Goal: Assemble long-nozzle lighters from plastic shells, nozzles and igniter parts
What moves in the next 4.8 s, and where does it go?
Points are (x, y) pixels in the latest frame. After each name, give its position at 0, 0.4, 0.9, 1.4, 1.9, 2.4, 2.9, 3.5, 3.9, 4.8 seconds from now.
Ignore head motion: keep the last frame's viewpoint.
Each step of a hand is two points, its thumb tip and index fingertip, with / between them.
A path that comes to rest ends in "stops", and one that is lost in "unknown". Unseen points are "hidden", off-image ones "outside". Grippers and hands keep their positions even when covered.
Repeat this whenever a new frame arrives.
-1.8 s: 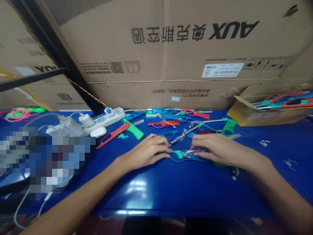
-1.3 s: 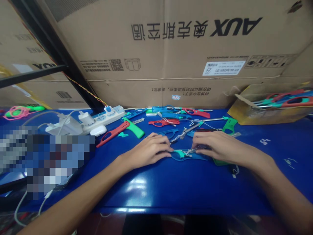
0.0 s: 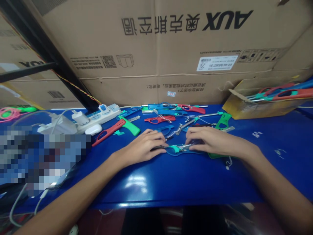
left hand: (166, 152)/(169, 149) (176, 160)/(177, 147) (175, 160)/(177, 150) (174, 159)/(176, 151) (174, 159)/(175, 149) (174, 159)/(175, 149) (161, 145)/(162, 142) (164, 144)/(165, 144) (162, 144)/(162, 145) (161, 145)/(170, 143)
right hand: (189, 148)/(187, 147) (184, 149)/(181, 147) (183, 150)/(176, 148) (182, 149)/(176, 150) (182, 149)/(174, 150) (182, 149)/(180, 148) (186, 144)/(184, 144) (186, 145)/(184, 144) (186, 144)/(184, 144) (177, 149)/(169, 143)

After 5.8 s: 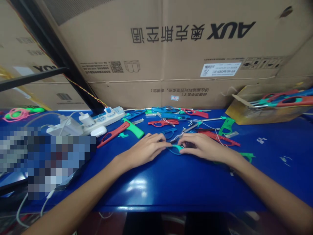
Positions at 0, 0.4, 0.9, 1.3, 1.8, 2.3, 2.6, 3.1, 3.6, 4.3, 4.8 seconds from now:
blue plastic lighter shell half: (165, 133) (165, 133) (165, 133) (165, 133) (164, 132) (160, 125) (166, 141) (181, 136) (183, 146) stops
left hand: (165, 149)/(174, 147) (166, 149)/(173, 148) (167, 149)/(172, 148) (166, 148)/(170, 146) (162, 141)/(163, 139) (160, 132)/(161, 132) (173, 149)/(173, 147) (161, 135)/(165, 128) (167, 147)/(168, 143) (166, 148)/(164, 146) (166, 149)/(164, 147)
right hand: (180, 152)/(178, 148) (179, 153)/(181, 149) (180, 152)/(181, 150) (188, 136)/(185, 134) (188, 135)/(184, 135) (185, 135)/(181, 131) (177, 152)/(169, 135) (190, 142)/(184, 132) (191, 151)/(185, 144) (188, 153)/(182, 146) (186, 153)/(184, 148)

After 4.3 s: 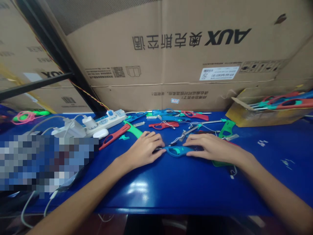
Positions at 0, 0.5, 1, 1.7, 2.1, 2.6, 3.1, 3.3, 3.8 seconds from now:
blue lighter body with metal nozzle and green trigger: (181, 152) (181, 152) (181, 153) (177, 143) (175, 145) (175, 143) (177, 134) (177, 140) (177, 143)
blue plastic lighter shell half: (181, 150) (181, 150) (182, 150) (176, 141) (175, 143) (175, 141) (177, 132) (177, 138) (178, 141)
left hand: (166, 150)/(165, 148) (166, 151)/(164, 149) (166, 152)/(163, 150) (164, 145)/(166, 137) (160, 142)/(166, 140) (167, 142)/(169, 128) (156, 133)/(159, 129) (163, 140)/(166, 135) (164, 144)/(166, 140)
right hand: (187, 155)/(182, 148) (186, 156)/(184, 150) (187, 154)/(182, 147) (183, 146)/(182, 141) (186, 145)/(182, 143) (183, 142)/(181, 139) (189, 137)/(188, 132) (183, 145)/(184, 138) (184, 145)/(182, 140)

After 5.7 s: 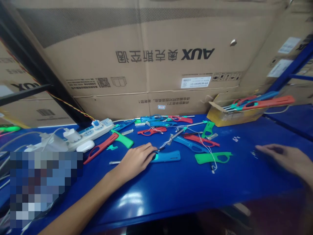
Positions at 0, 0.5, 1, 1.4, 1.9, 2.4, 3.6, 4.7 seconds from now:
blue lighter body with metal nozzle and green trigger: (160, 157) (162, 157) (152, 155) (152, 153) stops
blue plastic lighter shell half: (163, 156) (164, 156) (155, 153) (154, 151) (156, 152) stops
left hand: (154, 153)/(157, 150) (156, 154)/(160, 150) (149, 149)/(152, 150) (147, 148)/(149, 149) (148, 149)/(151, 149) stops

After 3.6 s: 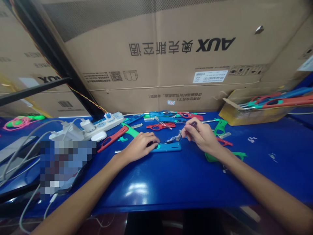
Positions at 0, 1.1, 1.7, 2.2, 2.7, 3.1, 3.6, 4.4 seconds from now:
right hand: (185, 125)/(187, 130) (184, 126)/(187, 131) (185, 126)/(187, 131) (184, 127)/(182, 125) (187, 126)/(179, 120) (188, 127)/(178, 122) (187, 126)/(180, 119) (186, 128)/(181, 122)

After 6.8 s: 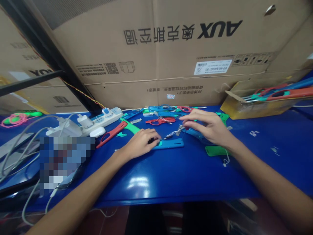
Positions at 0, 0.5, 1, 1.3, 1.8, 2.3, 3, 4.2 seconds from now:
right hand: (187, 123)/(178, 117) (188, 121)/(178, 116) (189, 121)/(177, 112) (188, 121)/(178, 114) (189, 121)/(178, 115) (188, 123)/(180, 118) (190, 122)/(179, 114) (185, 125)/(189, 125)

